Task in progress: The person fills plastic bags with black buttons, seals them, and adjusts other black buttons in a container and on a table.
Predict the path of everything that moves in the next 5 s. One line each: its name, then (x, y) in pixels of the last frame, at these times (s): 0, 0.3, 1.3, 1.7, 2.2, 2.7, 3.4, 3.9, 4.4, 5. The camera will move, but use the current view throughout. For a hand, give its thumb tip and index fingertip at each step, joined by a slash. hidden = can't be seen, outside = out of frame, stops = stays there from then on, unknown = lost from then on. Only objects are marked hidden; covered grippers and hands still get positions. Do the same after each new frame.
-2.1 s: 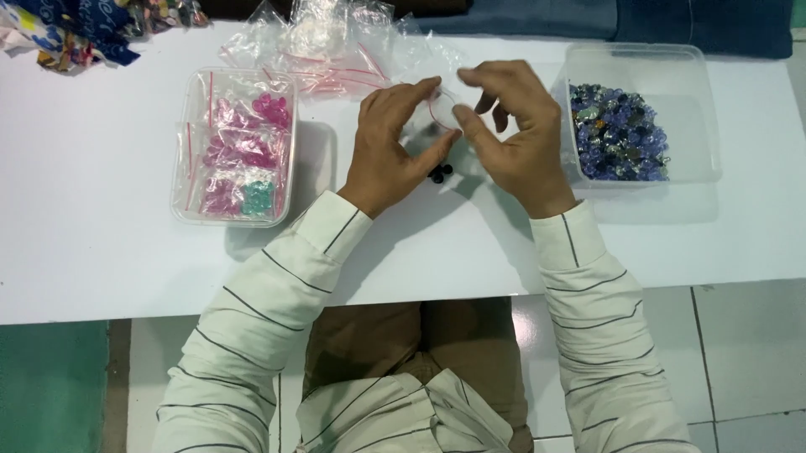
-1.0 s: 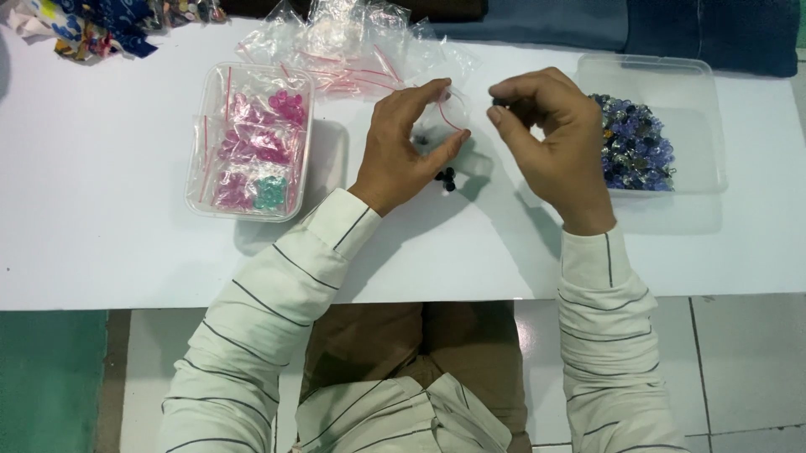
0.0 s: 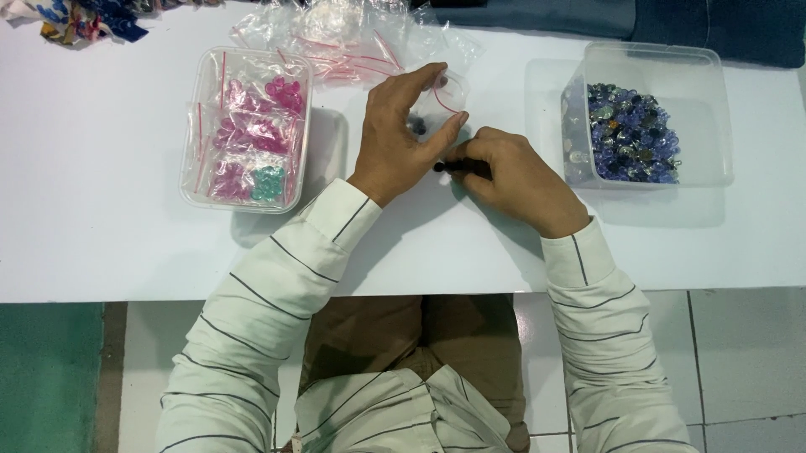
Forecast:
small clear zip bag with red seal: (436, 107) (436, 107) (432, 98) (433, 103) (441, 109) (446, 115) (450, 118) (454, 124) (463, 109) (491, 108)
black button: (450, 166) (450, 166) (450, 166) (458, 161) (486, 85) hidden hidden hidden hidden hidden
black button: (440, 166) (440, 166) (440, 166) (443, 165) (448, 165) (452, 164) (463, 150) (462, 152) (468, 146) (475, 136)
left hand: (460, 118)/(443, 71) (461, 120)/(444, 71) (457, 112)/(436, 61) (458, 115)/(437, 63) (467, 126)/(452, 73) (465, 128)/(453, 75) (463, 108)/(449, 71) (464, 111)/(446, 75) (461, 120)/(447, 85) (483, 136)/(473, 93)
right hand: (463, 177)/(442, 157) (472, 180)/(457, 165) (462, 155)/(461, 139) (466, 169)/(456, 166) (474, 90)/(470, 70) (448, 171)/(456, 172) (463, 152)/(466, 156) (463, 155)/(465, 157) (466, 150)/(465, 152) (469, 149)/(474, 151)

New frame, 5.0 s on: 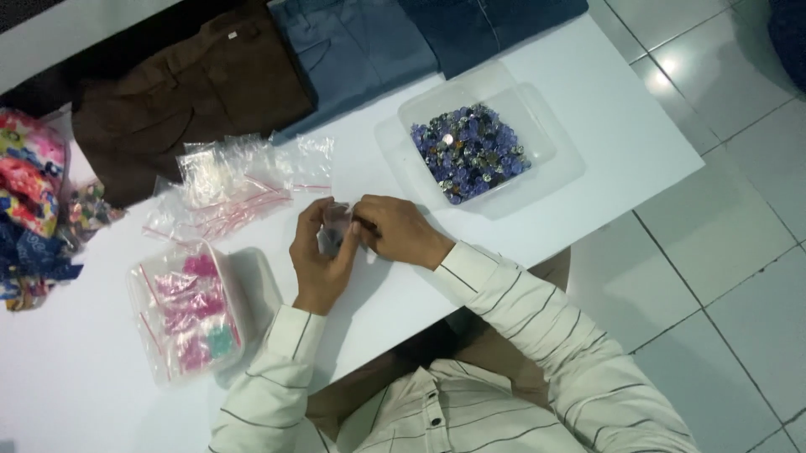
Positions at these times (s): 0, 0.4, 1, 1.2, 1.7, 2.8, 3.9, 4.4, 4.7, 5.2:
small clear zip bag with red seal: (335, 224) (342, 226) (331, 228) (332, 223) (337, 225) (210, 323) (220, 305) stops
left hand: (355, 225)/(330, 201) (350, 226)/(330, 197) (291, 240)/(314, 199) (294, 234)/(309, 206) (296, 229)/(304, 226) (200, 346)/(181, 319) (442, 223)/(452, 196) (445, 190)/(455, 163) (444, 189)/(453, 163) (463, 175)/(454, 164)
right hand: (357, 231)/(361, 231) (350, 238)/(340, 183) (334, 250)/(338, 244) (342, 235)/(343, 234) (343, 243)/(345, 239) (202, 358)/(192, 328) (499, 208)/(501, 188) (464, 230)/(476, 184) (481, 198)/(471, 106) (553, 124)/(522, 119)

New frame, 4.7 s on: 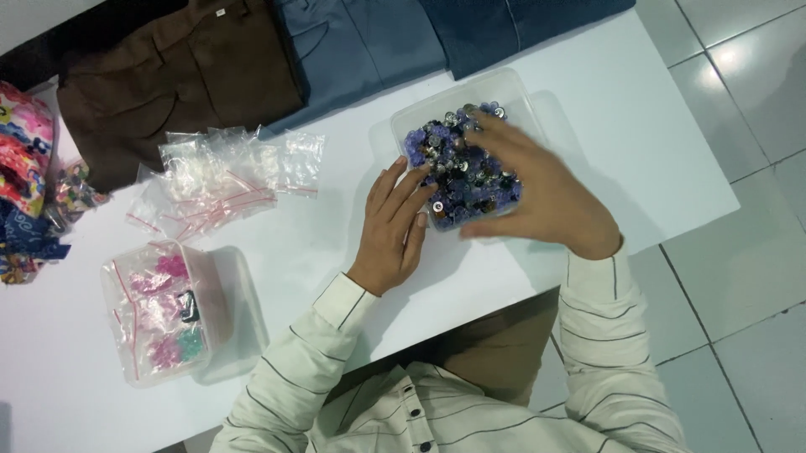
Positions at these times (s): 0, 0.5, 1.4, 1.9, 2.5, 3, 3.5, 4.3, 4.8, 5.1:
black button: hidden hidden hidden hidden hidden hidden hidden (433, 155) (415, 164) (394, 167)
left hand: (421, 215)/(436, 185) (446, 200)/(438, 185) (447, 161)/(469, 134) (429, 164)/(441, 135) (420, 183)/(425, 142) (402, 185)/(421, 141) (404, 183)/(423, 145) (420, 175)/(416, 150) (410, 173)/(410, 158) (397, 167)/(397, 152)
right hand: (455, 237)/(458, 128) (547, 163)/(516, 147) (544, 149)/(517, 153) (537, 150)/(512, 153) (503, 156)/(499, 154) (446, 212)/(441, 169) (478, 151)/(469, 132) (432, 153)/(429, 145) (428, 169)/(423, 161) (455, 197)/(453, 180)

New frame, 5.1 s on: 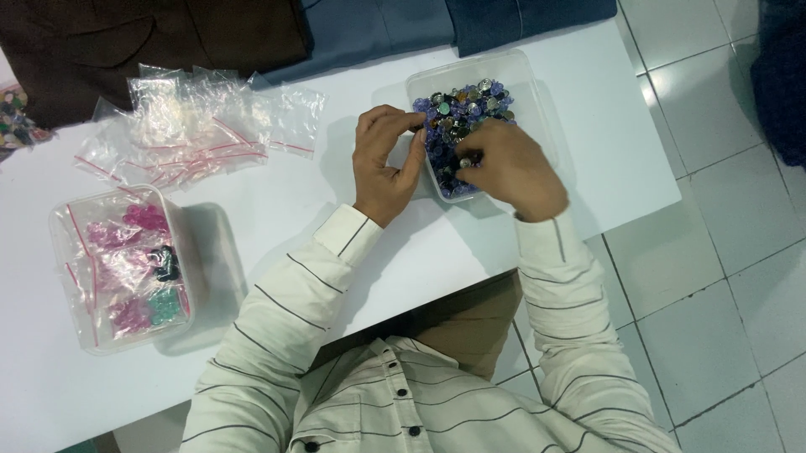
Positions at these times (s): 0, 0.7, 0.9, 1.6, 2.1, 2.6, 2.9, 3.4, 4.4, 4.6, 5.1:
black button: (419, 128) (403, 133) (372, 156) (330, 201) (340, 209) stops
black button: hidden (436, 125) (399, 149) (351, 192) (351, 205) stops
left hand: (421, 129)/(425, 113) (406, 139)/(408, 124) (378, 162)/(378, 151) (332, 217)/(328, 200) (338, 222)/(337, 213) (363, 282)/(355, 256) (435, 254)/(443, 234) (470, 133)/(498, 109) (457, 123)/(464, 124) (452, 128)/(472, 106) (412, 152)/(438, 128)
right hand: (462, 169)/(459, 153) (437, 136)/(431, 123) (387, 167)/(380, 149) (348, 209)/(343, 199) (351, 224)/(346, 214) (428, 265)/(421, 254) (510, 226)/(509, 218) (492, 170)/(497, 184) (493, 170)/(490, 181) (494, 169)/(491, 185) (454, 155)/(445, 151)

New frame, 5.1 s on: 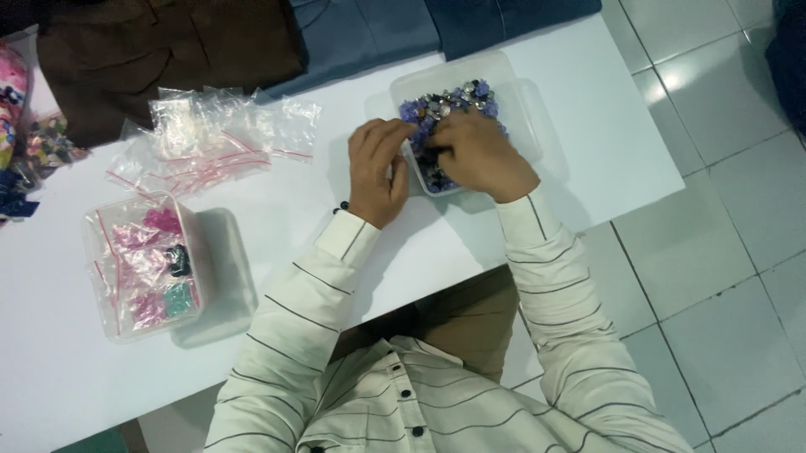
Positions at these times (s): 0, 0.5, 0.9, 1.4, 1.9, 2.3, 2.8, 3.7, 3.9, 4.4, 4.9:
black button: hidden hidden hidden (448, 114) (411, 137) (398, 139) (399, 141) (397, 144) (388, 148) (322, 182) (321, 193)
black button: hidden hidden hidden hidden hidden hidden hidden (415, 132) (395, 133) (340, 179) (321, 187)
left hand: (395, 151)/(417, 126) (396, 154)/(417, 128) (397, 156)/(416, 129) (399, 149)/(414, 125) (413, 146)/(411, 128) (400, 143)/(402, 128) (401, 148)/(401, 136) (400, 150)/(399, 136) (393, 153)/(391, 141) (323, 193)/(324, 179) (315, 205)/(319, 184)
right hand: (442, 154)/(434, 150) (429, 140)/(416, 117) (462, 117)/(450, 104) (453, 120)/(445, 106) (415, 136)/(411, 138) (424, 145)/(414, 128) (455, 123)/(437, 113) (421, 127)/(419, 123) (398, 137)/(393, 131) (346, 182)/(337, 176) (330, 185)/(322, 180)

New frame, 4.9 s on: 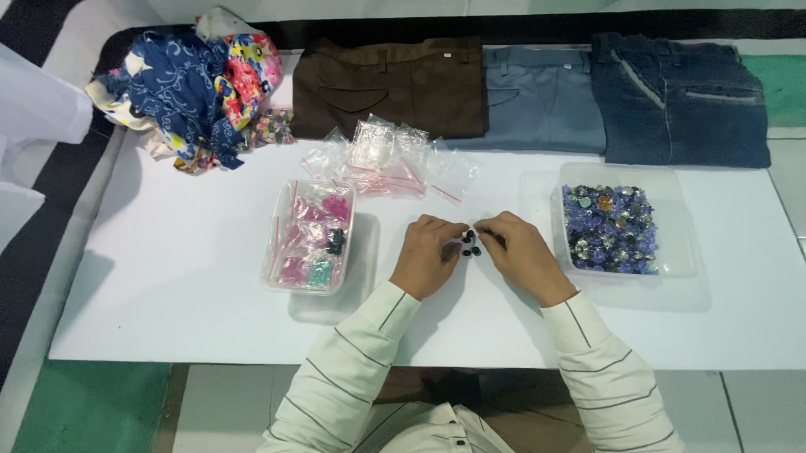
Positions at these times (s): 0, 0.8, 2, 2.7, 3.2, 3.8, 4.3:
black button: hidden hidden hidden hidden hidden (637, 210) (622, 185)
left hand: (455, 247)/(466, 232) (551, 226)/(567, 216) (588, 207)/(588, 210) (583, 214)/(585, 216) (587, 207)/(591, 207) (626, 220)/(633, 213) (619, 188)/(626, 175)
right hand: (482, 235)/(473, 229) (635, 228)/(625, 218) (651, 236)/(638, 222) (661, 228)/(658, 213) (642, 217)/(630, 200) (669, 218)/(657, 205) (644, 222)/(632, 210)

